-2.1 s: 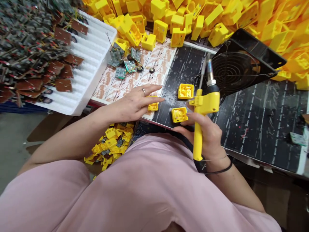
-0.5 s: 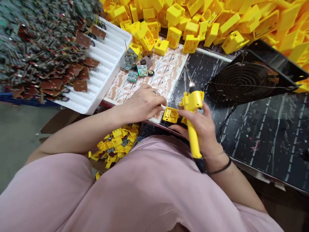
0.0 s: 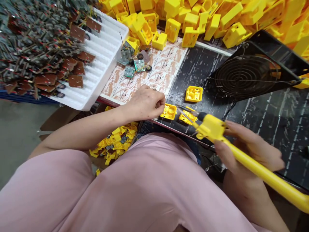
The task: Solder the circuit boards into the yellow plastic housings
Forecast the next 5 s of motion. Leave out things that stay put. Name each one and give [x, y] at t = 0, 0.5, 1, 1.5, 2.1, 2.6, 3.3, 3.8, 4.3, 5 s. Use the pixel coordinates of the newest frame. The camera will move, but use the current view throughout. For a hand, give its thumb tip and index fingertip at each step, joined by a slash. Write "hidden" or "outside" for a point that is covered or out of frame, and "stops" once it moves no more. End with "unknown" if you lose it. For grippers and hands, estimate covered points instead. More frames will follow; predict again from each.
yellow soldering gun: [222, 139] [203, 136] [229, 132] [259, 123] [232, 132] [211, 140] [203, 140] [225, 137] [215, 123] [203, 109]
yellow plastic housing: [188, 118] [188, 118] [188, 118] [188, 118] [188, 118] [188, 118] [188, 118] [188, 118] [188, 118] [183, 112]
left hand: [161, 106]/[161, 107] [161, 105]/[161, 107] [162, 105]/[160, 107] [159, 109]/[158, 111] [160, 108]/[160, 111] [160, 110]/[159, 113] [160, 111]/[159, 111] [159, 111]/[158, 111] [136, 51]/[132, 50] [174, 86]/[170, 87]
right hand: [207, 138]/[222, 123] [191, 139]/[196, 139] [211, 132]/[244, 118] outside/[252, 110] [231, 128]/[243, 116] [202, 141]/[207, 133] [194, 146]/[197, 146] [218, 148]/[221, 133] unknown

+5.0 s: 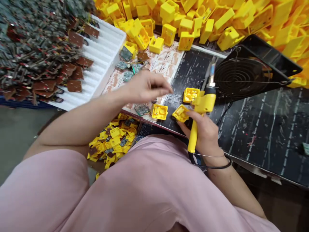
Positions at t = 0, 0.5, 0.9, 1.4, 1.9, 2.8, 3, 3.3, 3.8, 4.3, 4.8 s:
yellow soldering gun: [201, 110] [212, 115] [213, 130] [213, 149] [223, 149] [217, 143] [213, 144] [210, 143] [207, 110] [204, 79] [196, 84]
yellow plastic housing: [181, 113] [175, 118] stops
left hand: [171, 89]/[168, 90] [168, 110]/[167, 112] [166, 116]/[165, 118] [167, 116]/[164, 118] [169, 114]/[163, 116] [169, 109]/[168, 113] [170, 109]/[168, 113] [171, 110]/[167, 113] [171, 108]/[165, 112] [157, 87]/[162, 82] [141, 46]/[144, 45]
right hand: [179, 120]/[183, 112] [186, 128]/[191, 118] unknown

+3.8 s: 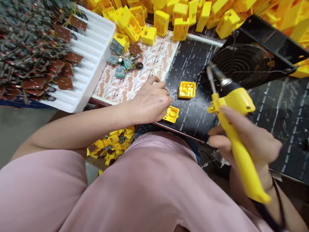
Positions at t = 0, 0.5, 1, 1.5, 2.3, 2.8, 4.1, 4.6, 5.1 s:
yellow soldering gun: [203, 106] [200, 73] [192, 78] [195, 69] [193, 89] [181, 89] [241, 135] [201, 132] [218, 130]
yellow plastic housing: [187, 90] [187, 89] [181, 92] [178, 87] [169, 106] [170, 107] [173, 102] stops
brown circuit board: hidden hidden [138, 50] outside [165, 94] [156, 101] hidden hidden hidden
left hand: [166, 105]/[161, 109] [151, 83]/[157, 78] [133, 39]/[137, 38] outside [159, 99]/[155, 91] [167, 99]/[167, 97] [164, 99]/[163, 100] stops

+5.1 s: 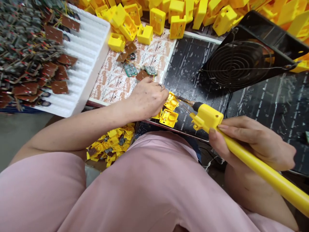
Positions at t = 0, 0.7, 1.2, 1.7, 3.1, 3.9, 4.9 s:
yellow soldering gun: [220, 128] [212, 126] [209, 126] [233, 123] [175, 99] [210, 105] [218, 112]
left hand: [162, 96]/[160, 99] [166, 92]/[162, 97] [166, 95]/[162, 98] [165, 94]/[161, 98] [128, 61]/[131, 65] [115, 137]/[123, 126] unknown
right hand: [205, 128]/[212, 132] [201, 125]/[209, 127] [198, 125]/[208, 130] [212, 135]/[234, 108] [159, 119]/[161, 104] [179, 126]/[194, 110] [202, 116]/[201, 106]

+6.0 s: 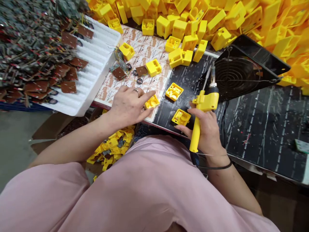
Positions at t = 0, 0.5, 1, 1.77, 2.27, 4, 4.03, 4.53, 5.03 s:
yellow soldering gun: [203, 108] [205, 109] [211, 111] [186, 108] hidden [200, 140] [200, 140] [204, 135] [209, 134]
yellow plastic housing: [152, 102] [156, 108] [156, 108] [162, 114] stops
green circuit board: [141, 71] [141, 71] [140, 67] [133, 106] hidden hidden hidden [142, 112] [142, 112]
left hand: [152, 108]/[153, 94] [128, 76]/[129, 79] [139, 65]/[139, 61] [131, 100]/[134, 97] [148, 105]/[151, 106] [153, 111]/[150, 114] [153, 111]/[150, 114] [145, 101]/[144, 104] [153, 106]/[156, 106]
right hand: [175, 124]/[183, 112] [181, 124]/[188, 112] [187, 120]/[193, 111] [166, 121]/[167, 115] unknown

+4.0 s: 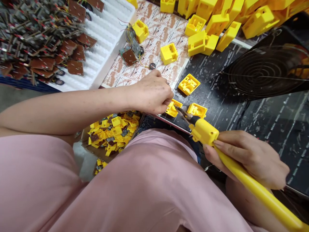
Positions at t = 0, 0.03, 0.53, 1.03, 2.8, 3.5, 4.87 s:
yellow soldering gun: [213, 142] [214, 142] [220, 137] [224, 137] [242, 106] [211, 67] hidden
yellow plastic housing: [189, 84] [189, 84] [189, 84] [189, 84] [189, 84] [190, 89] [179, 95]
left hand: [163, 104]/[159, 106] [163, 104]/[159, 106] [156, 91]/[154, 94] [163, 98]/[166, 98] [165, 99]/[163, 100] [134, 56]/[146, 59] [170, 86]/[174, 89]
right hand: [209, 147]/[211, 148] [209, 147]/[211, 149] [206, 137]/[237, 126] [207, 132]/[233, 123] [215, 109]/[212, 101] [181, 94]/[192, 76] unknown

